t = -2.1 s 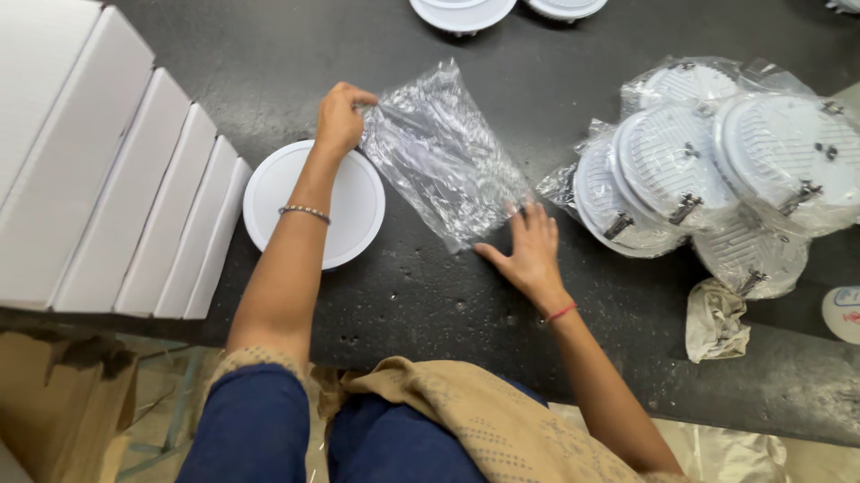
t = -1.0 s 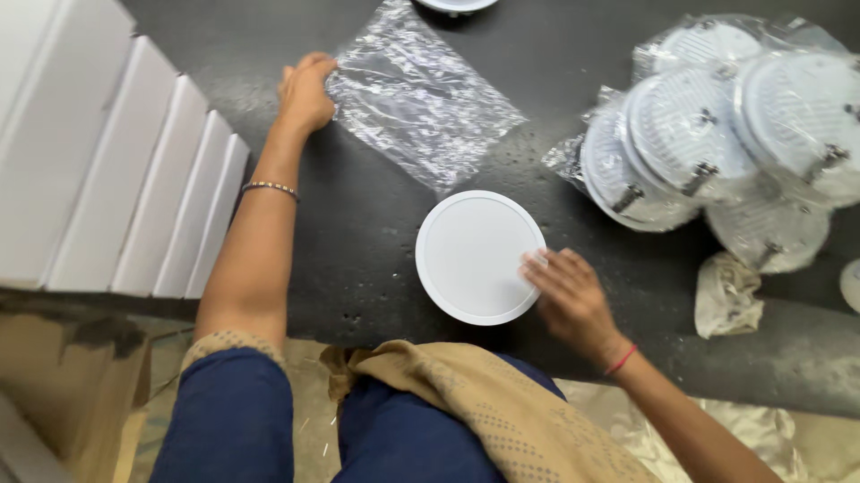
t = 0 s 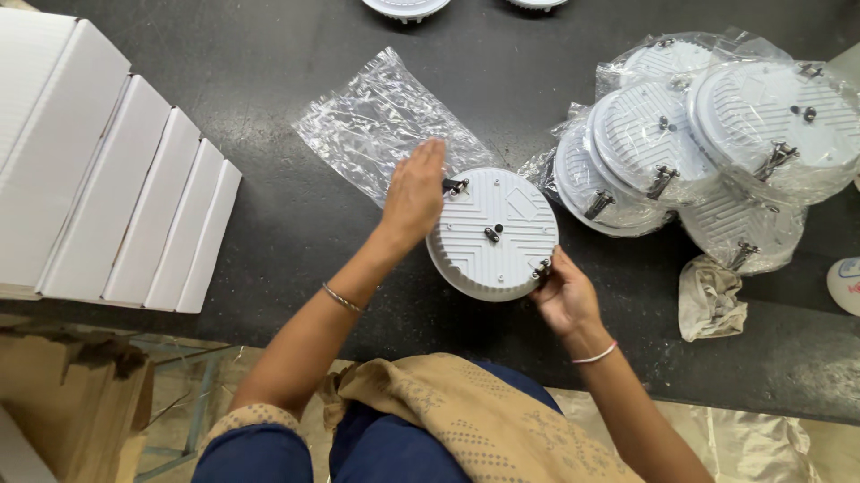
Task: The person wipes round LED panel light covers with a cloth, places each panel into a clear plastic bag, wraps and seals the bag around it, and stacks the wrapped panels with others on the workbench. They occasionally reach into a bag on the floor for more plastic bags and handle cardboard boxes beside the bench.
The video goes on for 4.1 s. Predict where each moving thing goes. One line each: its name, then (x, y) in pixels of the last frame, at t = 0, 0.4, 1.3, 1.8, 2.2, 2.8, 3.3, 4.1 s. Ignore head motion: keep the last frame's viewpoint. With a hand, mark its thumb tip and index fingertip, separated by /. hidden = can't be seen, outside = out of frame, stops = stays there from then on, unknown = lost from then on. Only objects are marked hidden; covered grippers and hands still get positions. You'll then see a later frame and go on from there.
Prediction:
round white LED panel light: (492, 233) (469, 237) (437, 170) (456, 171) (448, 303) (447, 327) (435, 324) (428, 317)
clear plastic bag: (383, 131) (369, 158) (437, 174) (466, 180) (465, 280) (465, 311) (453, 312) (435, 311)
left hand: (429, 174)/(437, 142) (439, 216)/(454, 171) (427, 246)/(437, 192) (423, 191)/(425, 163) (428, 255)/(426, 250) (445, 267)/(438, 256) (479, 289)/(461, 262) (414, 269)/(438, 264)
right hand: (557, 253)/(542, 236) (533, 249)/(516, 248) (488, 197)/(480, 192) (582, 189)/(573, 175) (489, 265)/(472, 249) (459, 267)/(447, 249) (455, 265)/(448, 256) (454, 260)/(449, 264)

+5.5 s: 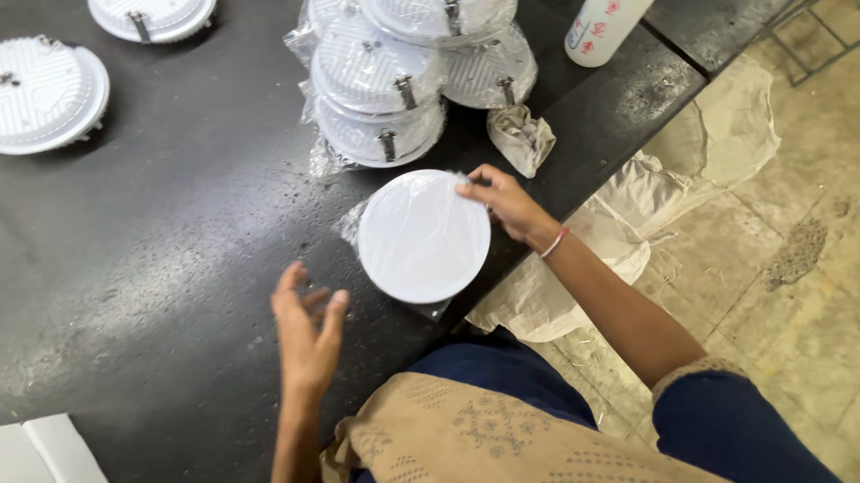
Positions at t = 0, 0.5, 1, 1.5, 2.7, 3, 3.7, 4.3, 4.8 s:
round white LED panel light: (423, 236) (462, 200) (496, 154) stops
clear plastic bag: (419, 239) (459, 202) (496, 155) stops
clear plastic bag: hidden hidden hidden hidden (767, 166) (742, 153) (272, 395) (211, 364) (187, 343)
crumpled off-white cloth: (520, 138) (529, 132) (584, 98) stops
left hand: (340, 292)/(294, 260) (441, 239)/(407, 220) (496, 233)/(468, 225) (578, 280)/(582, 255) (634, 239)/(590, 197) (590, 184)/(578, 175) (231, 293)/(232, 282) (167, 332)/(122, 349) (116, 363)/(123, 377)
right hand: (460, 191)/(463, 191) (543, 140)/(533, 126) (607, 202)/(603, 205) (621, 322)/(614, 321) (742, 223)/(735, 221) (682, 214)/(674, 208) (321, 210)/(318, 203) (298, 316)/(261, 271) (305, 304)/(241, 243)

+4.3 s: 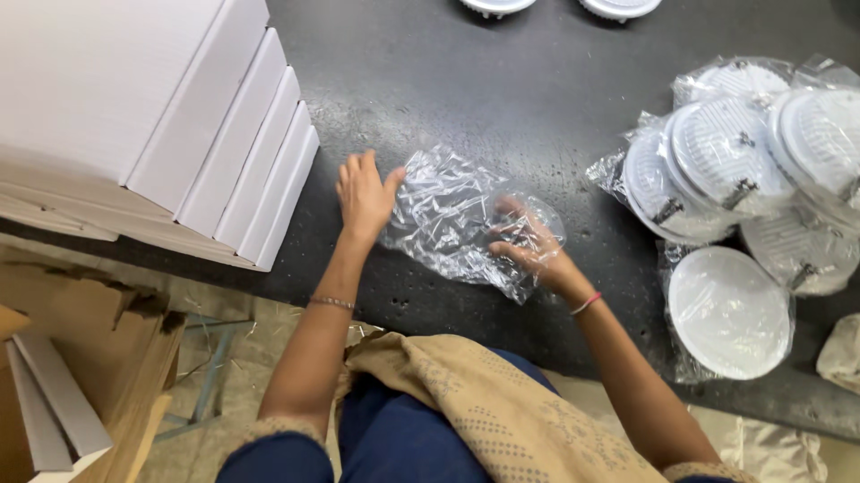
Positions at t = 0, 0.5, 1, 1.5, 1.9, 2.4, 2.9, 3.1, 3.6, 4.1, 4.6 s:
clear plastic bag: (468, 221) (458, 193) (461, 203) (475, 208) (446, 184) (446, 184) (446, 184) (446, 184) (446, 184) (442, 203) (454, 196)
round white LED panel light: (497, 4) (497, 4) (497, 4) (497, 4) (497, 4) outside (537, 103) (563, 148) (569, 245) (571, 253) (547, 274)
left hand: (410, 168)/(379, 149) (369, 153)/(359, 163) (416, 152)/(394, 118) (445, 205)/(413, 161) (451, 213)/(423, 172) (451, 206)/(423, 164) (406, 192)/(390, 152) (429, 177)/(411, 152) (519, 232)/(509, 205) (494, 216)/(481, 187) (487, 226)/(482, 198)
right hand: (488, 248)/(496, 197) (485, 245)/(503, 168) (493, 267)/(499, 188) (500, 285)/(490, 206) (537, 91)/(531, 88) outside (571, 147)/(561, 140) (601, 185)/(595, 174) (650, 238)/(655, 217) (619, 277)/(606, 256) (599, 263)/(579, 249)

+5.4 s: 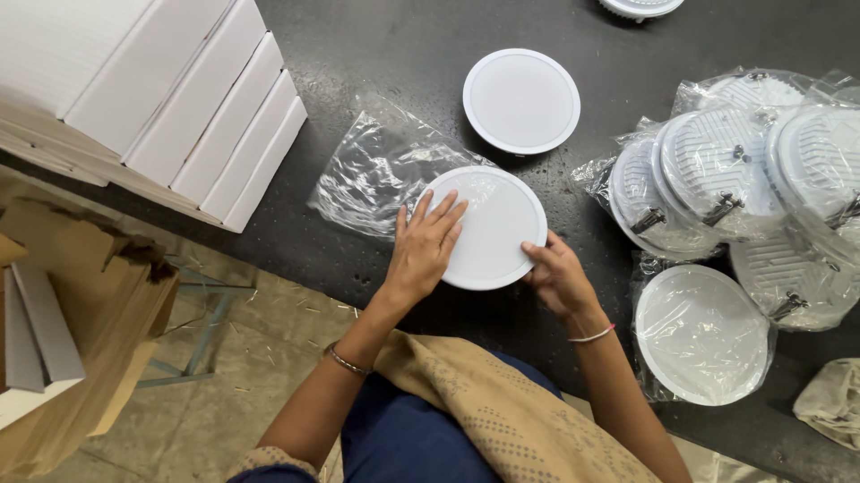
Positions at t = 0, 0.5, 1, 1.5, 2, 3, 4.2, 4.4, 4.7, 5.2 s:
clear plastic bag: (396, 174) (435, 168) (449, 212) (440, 233) (446, 219) (470, 254) (453, 268) (453, 273) (464, 275) (453, 276)
round white LED panel light: (481, 227) (483, 217) (452, 210) (431, 213) (421, 206) (455, 274) (435, 283) (443, 286) (449, 288) (438, 283)
left hand: (459, 227)/(465, 203) (489, 247)/(499, 216) (493, 314)/(517, 270) (473, 226)/(501, 166) (471, 197)/(472, 175) (416, 221)/(422, 228) (456, 234)/(454, 222) (455, 227)/(451, 209) (474, 251)/(456, 224) (492, 257)/(472, 238)
right hand: (522, 249)/(517, 224) (530, 244)/(531, 220) (498, 235)/(501, 223) (487, 235)/(488, 226) (546, 292)/(538, 277) (475, 234)/(470, 216) (478, 252)/(466, 238) (471, 244)/(464, 243) (481, 234)/(476, 251) (483, 236)/(483, 260)

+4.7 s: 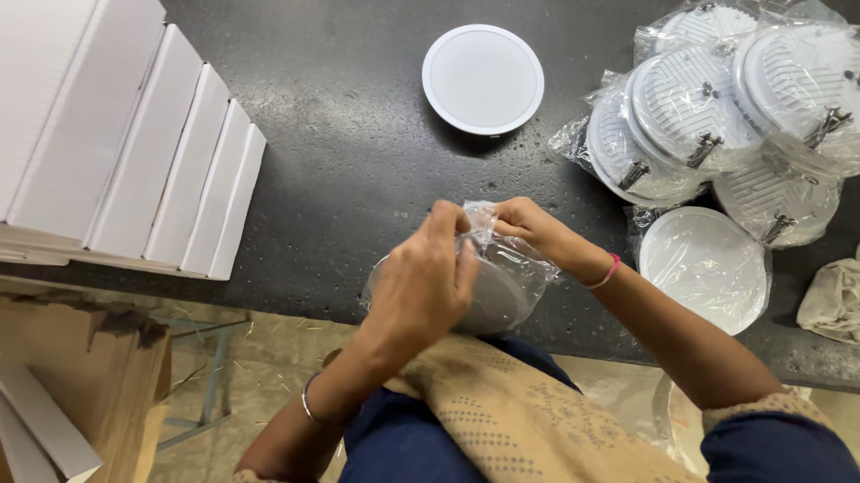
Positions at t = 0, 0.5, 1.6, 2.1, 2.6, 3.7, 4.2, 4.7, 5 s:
clear plastic bag: (477, 272) (462, 275) (453, 286) (537, 303) (695, 270) (704, 281) stops
round white LED panel light: (464, 287) (448, 284) (450, 288) (533, 297) (695, 270) (704, 278) stops
round white LED panel light: (482, 79) (482, 79) (482, 79) (468, 77) (460, 85) (502, 223) stops
crumpled off-white cloth: (832, 299) (832, 299) (832, 299) (832, 299) (832, 299) outside outside outside outside
left hand: (483, 246)/(459, 224) (500, 247)/(475, 233) (436, 221)/(446, 206) (419, 85)/(407, 82) (422, 105)/(412, 104) (407, 283)/(394, 263) (444, 296)/(428, 276) (403, 313)/(393, 296) (394, 295)/(387, 281)
right hand: (479, 224)/(477, 241) (481, 225)/(485, 248) (478, 269)/(459, 240) (557, 375)/(577, 318) (644, 315)/(675, 287) outside outside unknown

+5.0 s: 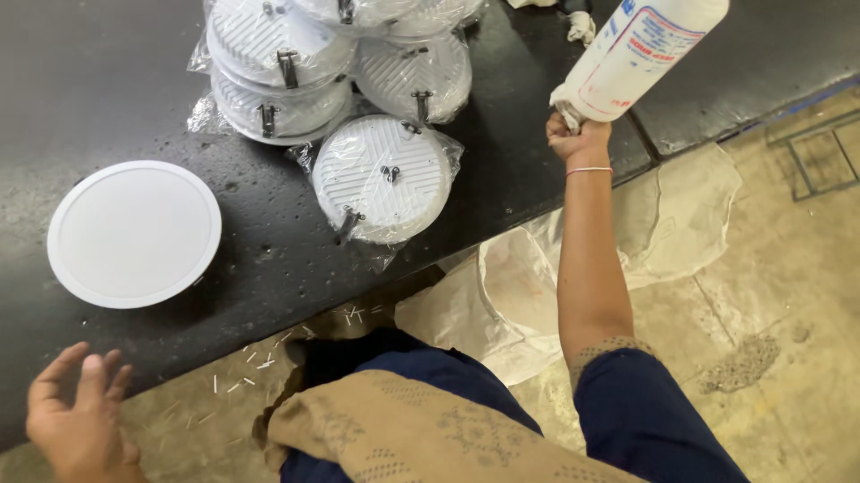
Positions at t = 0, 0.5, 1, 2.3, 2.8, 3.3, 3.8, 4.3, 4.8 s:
round white LED panel light: (134, 233) (134, 233) (126, 232) (96, 232) (104, 237) (109, 241) (233, 205) (254, 202) (254, 202)
crumpled off-white cloth: (566, 107) (671, 18) outside outside outside (72, 224) (151, 265) (110, 299) (89, 297)
white plastic bottle with red markings: (641, 51) (585, 47) (530, 84) stops
left hand: (97, 365)/(83, 356) (73, 409)/(61, 400) (124, 294)/(111, 282) (77, 293)/(71, 255) (66, 291)/(64, 256) (68, 292)/(59, 258) (174, 236)/(175, 210) outside outside
right hand: (600, 78)/(580, 85) (697, 1)/(672, 14) (524, 9)/outside (88, 278)/(58, 273) (95, 227)/(80, 182) (188, 251)/(144, 232) (268, 289)/(228, 271) (207, 323)/(185, 314) (213, 264)/(194, 248)

